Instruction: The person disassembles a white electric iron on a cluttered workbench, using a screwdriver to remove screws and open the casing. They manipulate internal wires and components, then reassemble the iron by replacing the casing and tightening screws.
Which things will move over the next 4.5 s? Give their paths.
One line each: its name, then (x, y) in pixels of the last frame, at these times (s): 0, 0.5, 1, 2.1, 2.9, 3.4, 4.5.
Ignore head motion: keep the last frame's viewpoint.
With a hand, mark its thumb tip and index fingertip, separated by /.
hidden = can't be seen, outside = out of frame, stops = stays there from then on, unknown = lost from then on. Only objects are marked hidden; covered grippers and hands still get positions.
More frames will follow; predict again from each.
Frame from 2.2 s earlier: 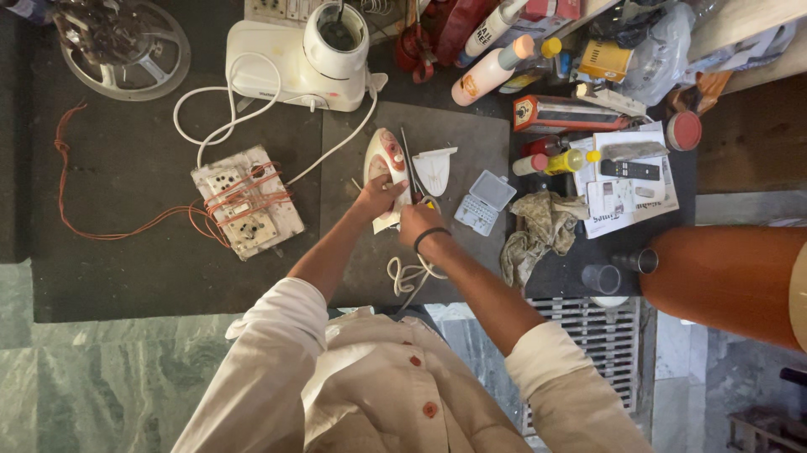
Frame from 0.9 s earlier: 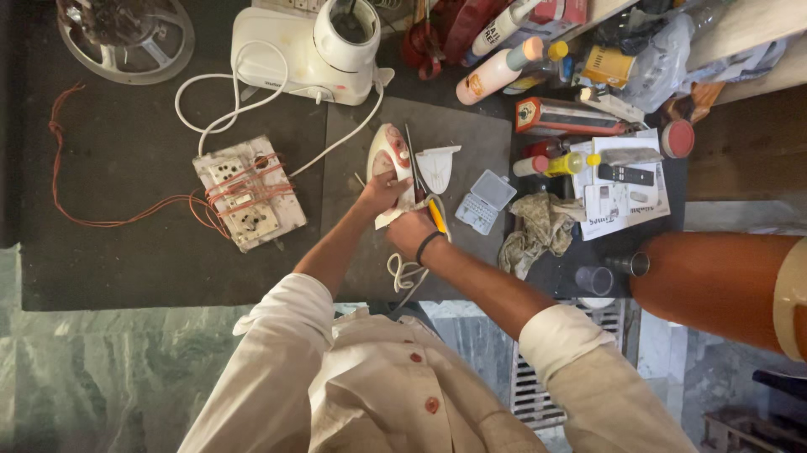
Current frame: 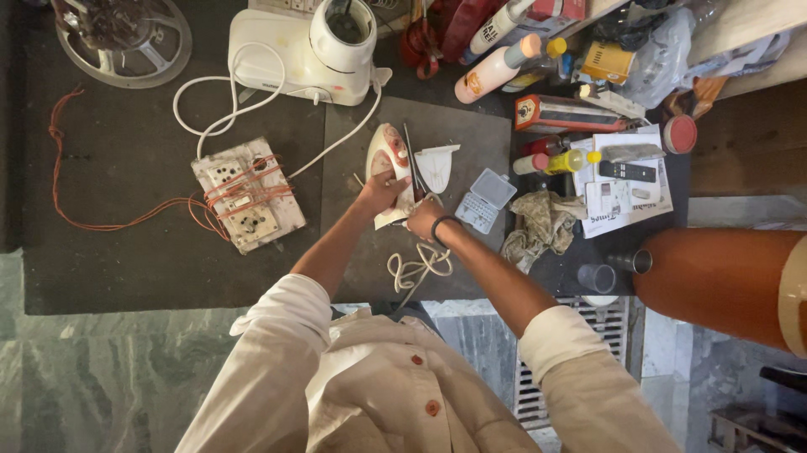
right hand: (410, 224)/(417, 229) (399, 229)/(395, 221) (411, 230)/(413, 226) stops

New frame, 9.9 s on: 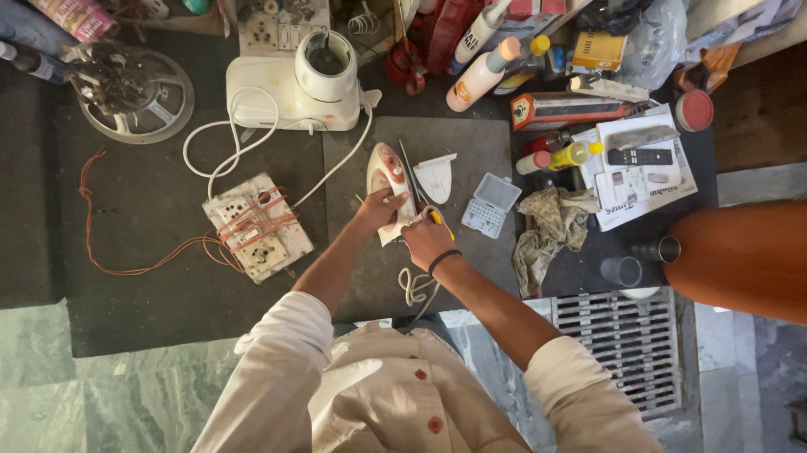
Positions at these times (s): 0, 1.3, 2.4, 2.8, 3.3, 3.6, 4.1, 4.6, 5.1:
green-handled screwdriver: (403, 238) (418, 258) (394, 253) (395, 265) (477, 199) (471, 152) (449, 146) (479, 167) (429, 259)
right hand: (410, 242)/(410, 239) (419, 270)/(425, 260) (392, 254)/(397, 254) (399, 270)/(404, 265) (464, 197)/(466, 200) (462, 158)/(467, 162) (446, 154)/(455, 158) (468, 170)/(467, 172) (414, 259)/(416, 266)

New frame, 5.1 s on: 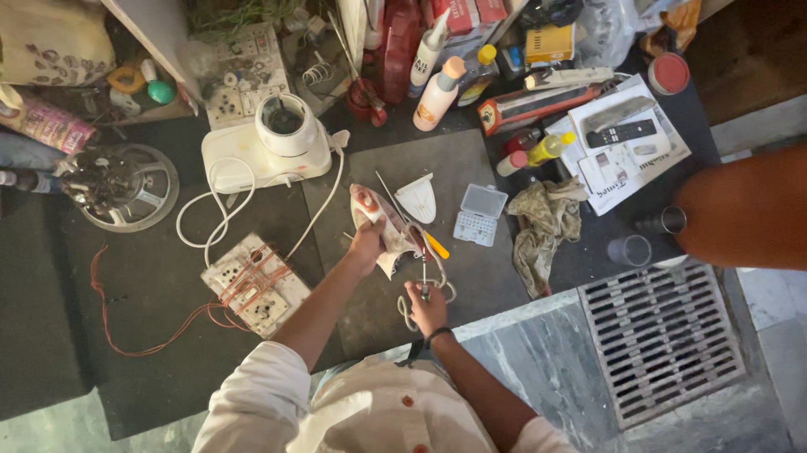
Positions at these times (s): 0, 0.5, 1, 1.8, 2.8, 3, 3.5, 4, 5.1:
green-handled screwdriver: (424, 281) (420, 268) (420, 262) (418, 258) (419, 261) (422, 258) stops
left hand: (382, 218)/(390, 218) (376, 223)/(389, 224) (379, 217)/(366, 207) (377, 208)/(370, 198) (368, 206)/(365, 229) (368, 223)/(367, 218) (379, 270)/(378, 219) (367, 251)/(379, 202) (371, 263)/(360, 219)
right hand: (408, 284)/(413, 290) (403, 267)/(410, 273) (397, 267)/(416, 251) (396, 260)/(404, 260) (392, 266)/(397, 276) (397, 261)/(402, 264) (394, 251)/(403, 259) (405, 253)/(399, 266) (410, 269)/(414, 247)

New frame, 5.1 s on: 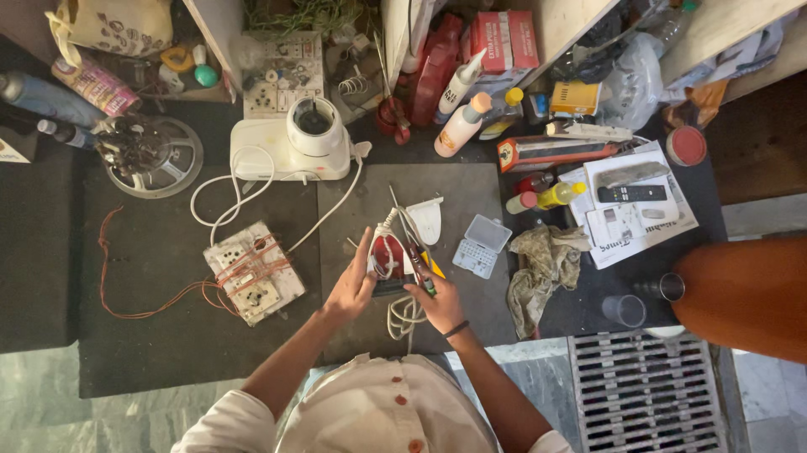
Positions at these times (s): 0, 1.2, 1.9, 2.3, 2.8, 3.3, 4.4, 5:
white and red electric iron: (387, 258) (393, 259) (388, 245) (390, 245) (388, 242) (391, 244) (385, 237) (384, 239)
green-handled screwdriver: (422, 273) (432, 196) (460, 194) (428, 176) (413, 189) (472, 203) (439, 184) (454, 213)
white plastic iron cover: (426, 219) (421, 220) (436, 214) (406, 198) (380, 207) stops
left hand: (370, 275)/(366, 231) (376, 279)/(379, 231) (372, 260)/(375, 217) (374, 259)/(375, 216) (375, 257)/(376, 215) (376, 261)/(376, 218) (374, 255)/(368, 213) (372, 253)/(368, 212)
right hand: (408, 287)/(415, 266) (430, 212)/(435, 194) (451, 205)/(455, 205) (419, 185)/(422, 183) (403, 200)/(406, 191) (458, 208)/(459, 209) (429, 198)/(434, 193) (444, 225)/(453, 227)

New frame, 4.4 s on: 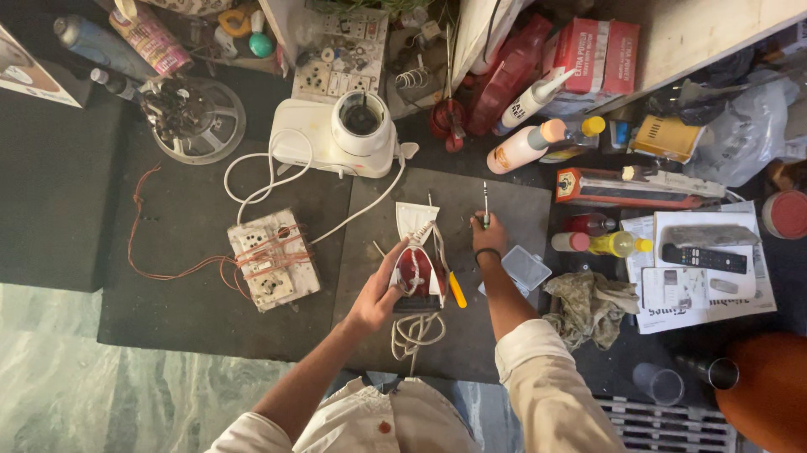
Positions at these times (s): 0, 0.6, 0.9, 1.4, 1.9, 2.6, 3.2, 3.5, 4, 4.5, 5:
white and red electric iron: (415, 273) (413, 275) (414, 280) (418, 284) (422, 289) (425, 296) (432, 301) stops
green-handled screwdriver: (485, 206) (495, 241) (480, 263) (489, 264) (488, 302) (505, 309) (461, 343) stops
left hand: (399, 291)/(402, 242) (398, 288)/(402, 240) (396, 294)/(402, 246) (401, 298)/(406, 251) (404, 300)/(411, 255) (408, 296)/(413, 260) (418, 303)/(421, 265) stops
right hand: (471, 218)/(479, 214) (481, 251)/(490, 255) (470, 272)/(485, 276) (479, 273)/(487, 279) (477, 302)/(486, 307) (494, 321)/(499, 302) (457, 352)/(464, 338) (457, 352)/(463, 337) (459, 351)/(465, 338) (459, 348)/(464, 338) (459, 350)/(465, 345)

